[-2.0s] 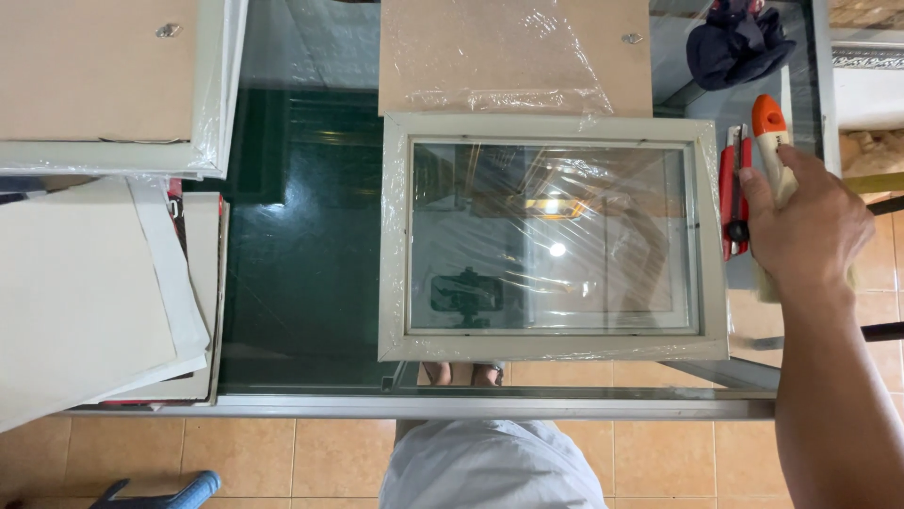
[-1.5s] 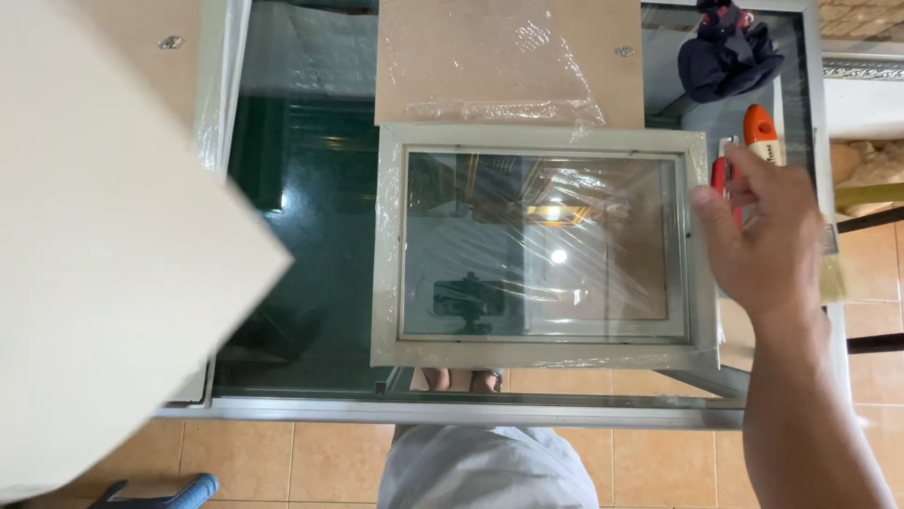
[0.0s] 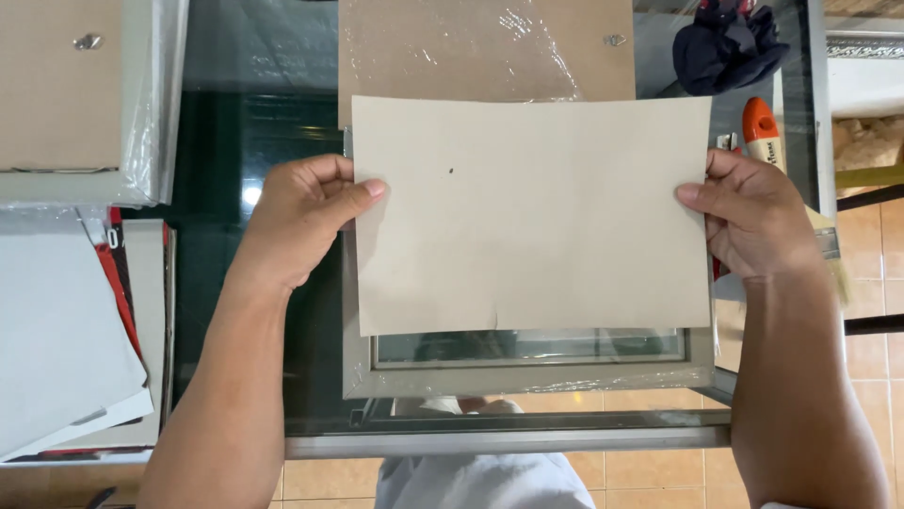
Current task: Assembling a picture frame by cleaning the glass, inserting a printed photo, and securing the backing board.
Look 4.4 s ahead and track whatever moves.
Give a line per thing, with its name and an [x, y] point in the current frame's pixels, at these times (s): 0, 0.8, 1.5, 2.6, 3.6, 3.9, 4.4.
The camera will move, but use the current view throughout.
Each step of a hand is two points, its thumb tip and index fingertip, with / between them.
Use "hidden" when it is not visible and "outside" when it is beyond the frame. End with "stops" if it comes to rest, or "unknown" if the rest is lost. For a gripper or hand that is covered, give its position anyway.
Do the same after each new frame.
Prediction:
red tulip print sheet: [531, 215] [542, 159] [514, 262] stops
clear plastic film: [473, 54] [473, 54] [473, 54] [473, 54] [499, 97] [461, 76] [491, 68]
left hand: [380, 194]/[381, 191] [321, 194]/[338, 186] [386, 228]/[393, 198] [390, 187]/[370, 161] [375, 178]/[337, 117] [371, 80]/[341, 22] [381, 17]/[368, 20]
right hand: [685, 191]/[670, 170] [743, 185]/[781, 109] [738, 236]/[715, 226] [556, 246]/[552, 183] [641, 183]/[625, 189] [603, 166]/[605, 103] [625, 22]/[611, 35]

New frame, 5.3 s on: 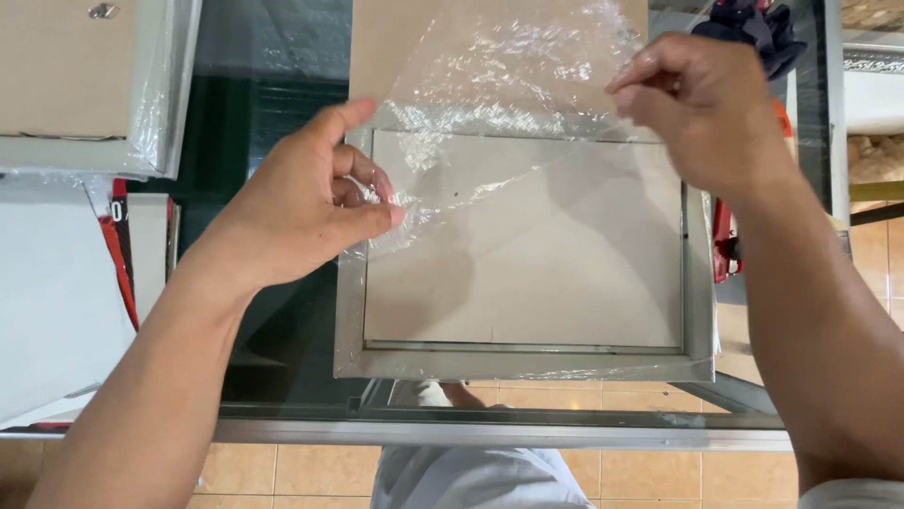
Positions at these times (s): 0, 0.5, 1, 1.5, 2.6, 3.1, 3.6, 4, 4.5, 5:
clear plastic film: [506, 120] [538, 220] [538, 220] [538, 220] [547, 221] [536, 244] [536, 244] [536, 244] [536, 244] hidden
brown backing board: [499, 49] [499, 49] [499, 49] [499, 49] [499, 49] [499, 49] [499, 49] [502, 51] [534, 74] [540, 254]
left hand: [398, 212]/[387, 111] [441, 289]/[446, 247] [534, 346]/[539, 284] [479, 336]/[477, 254] [492, 351]/[481, 300] [475, 348]/[461, 332] [481, 378]/[469, 317] [356, 24]/[350, 38] [335, 50]/[326, 33] [395, 297]/[379, 254]
right hand: [624, 95]/[623, 91] [690, 189]/[668, 169] [597, 242]/[592, 188] [627, 364]/[600, 311] [685, 291]/[684, 284] [719, 330]/[708, 312] [655, 406]/[633, 363] [646, 33]/[655, 31] [750, 79]/[740, 39] [691, 297]/[702, 249]

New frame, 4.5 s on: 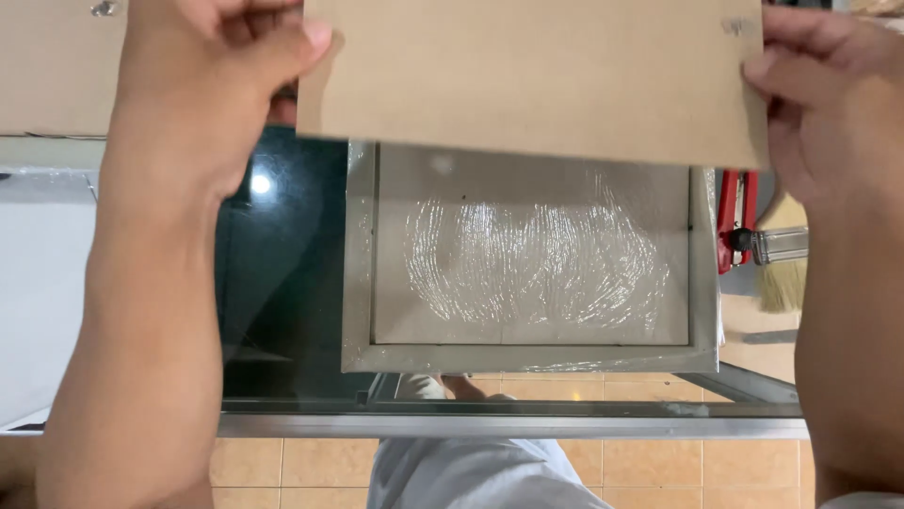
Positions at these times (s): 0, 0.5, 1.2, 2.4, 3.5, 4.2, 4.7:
brown backing board: [534, 57] [539, 244] [529, 228] stops
left hand: [325, 30]/[316, 13] [391, 288]/[374, 245] [385, 231]/[360, 174] [464, 282]/[464, 191] [408, 342]/[406, 347] [416, 122]/[423, 101] [418, 133]/[422, 129]
right hand: [755, 63]/[746, 21] [690, 287]/[702, 238] [671, 259]/[697, 223] [617, 281]/[623, 236] [628, 342]/[629, 339] [640, 140]/[643, 131] [649, 153]/[657, 158]

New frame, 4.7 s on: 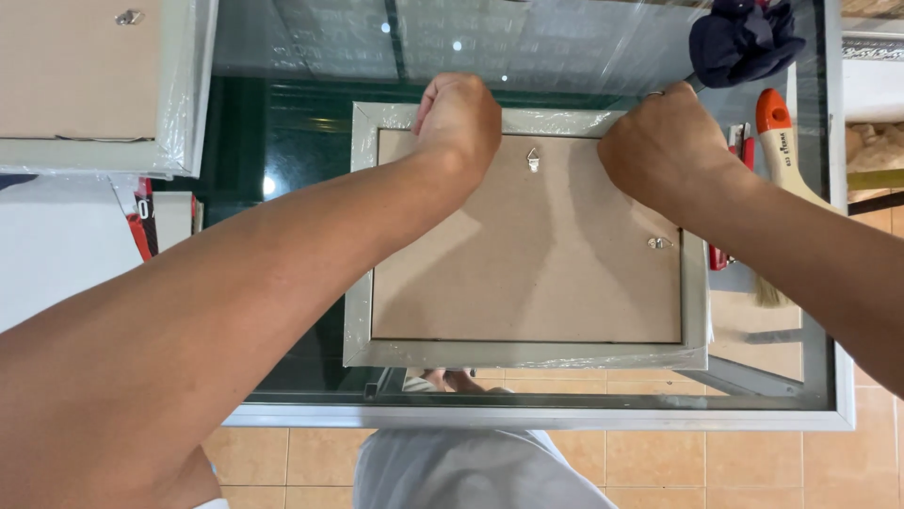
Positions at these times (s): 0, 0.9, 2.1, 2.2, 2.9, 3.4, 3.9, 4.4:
white ornate picture frame: [527, 236] [527, 236] [540, 236] [539, 228] [547, 164] [540, 188] [535, 180] [530, 170]
red tulip print sheet: hidden hidden hidden hidden [547, 166] [540, 189] [535, 178] [530, 172]
left hand: [427, 145]/[430, 141] [378, 224]/[364, 231] [394, 250]/[335, 209] [396, 245]/[338, 204] [310, 127]/[287, 163] [318, 137]/[289, 159] [321, 134]/[287, 145] [317, 161]/[328, 153]
right hand: [651, 161]/[659, 166] [676, 233]/[691, 232] [676, 260]/[730, 223] [681, 249]/[724, 207] [751, 140]/[797, 163] [758, 149]/[797, 177] [746, 145]/[790, 159] [790, 120]/[803, 87]

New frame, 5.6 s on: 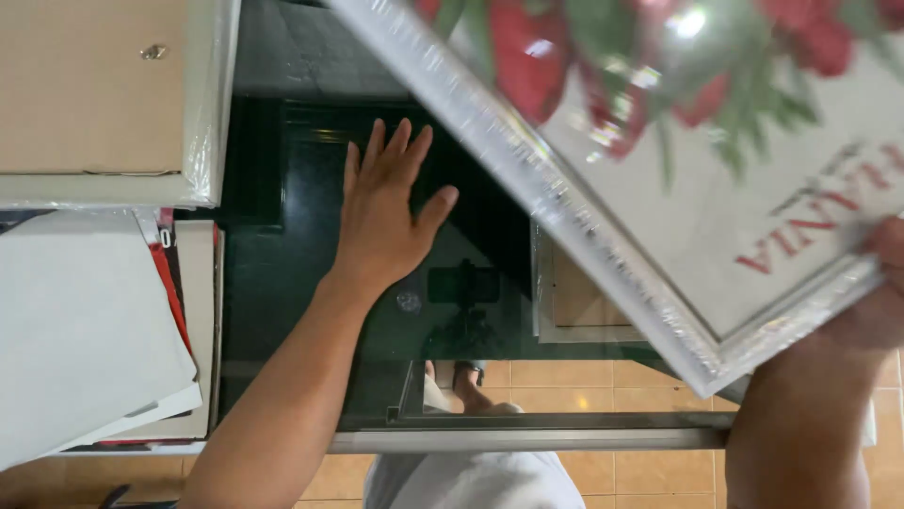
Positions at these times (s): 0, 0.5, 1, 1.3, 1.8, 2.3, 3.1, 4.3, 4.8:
white ornate picture frame: [678, 99] [637, 363] [622, 460] [601, 318] [612, 228] stops
red tulip print sheet: [678, 99] [636, 370] [622, 465] [601, 314] [612, 228] [614, 227] [610, 233] stops
plastic-wrapped picture frame with brown back: [102, 88] [102, 88] [102, 88] [102, 88] [102, 88] [102, 88] [102, 88] [102, 88] [122, 118]
left hand: [438, 183]/[424, 126] [465, 203]/[440, 142] [468, 200]/[443, 139] [469, 195]/[431, 133] [418, 102]/[370, 54] [428, 99]/[396, 53] [420, 91]/[389, 42] unknown

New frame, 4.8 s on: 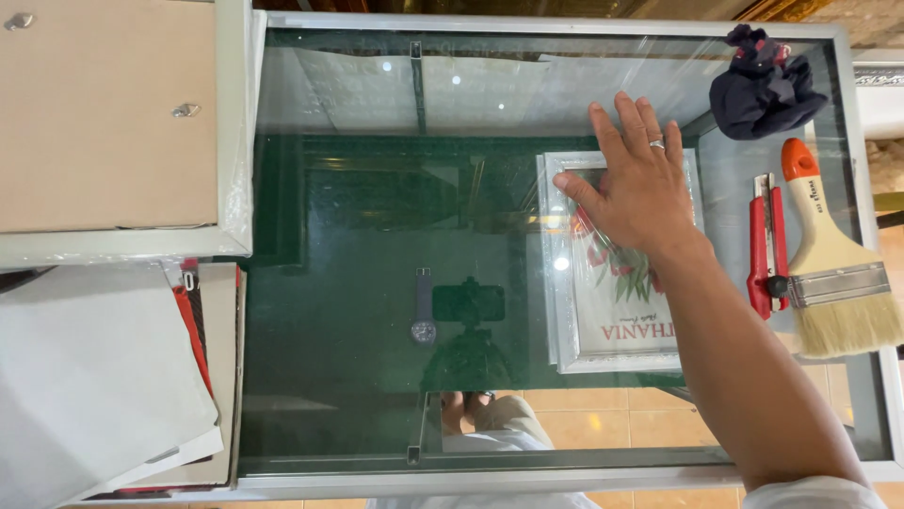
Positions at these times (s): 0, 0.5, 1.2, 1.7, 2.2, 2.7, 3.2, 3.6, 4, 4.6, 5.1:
plastic-wrapped picture frame with brown back: [170, 181] [161, 195] [567, 247] [570, 264] [565, 262] [567, 270] stops
red utility knife: [767, 247] [767, 247] [767, 247] [767, 247] [767, 247] [767, 247] [767, 247] [784, 248] [774, 216] [514, 213] [454, 208]
right hand: [558, 182]/[599, 109] [574, 179]/[606, 115] [725, 210]/[738, 189] [725, 228]/[756, 185] [714, 198]/[736, 158] [713, 206]/[738, 167] [762, 208]/[775, 183] [756, 274]/[808, 251] [771, 242]/[789, 244] [538, 242]/[518, 189] [484, 201]/[455, 181]

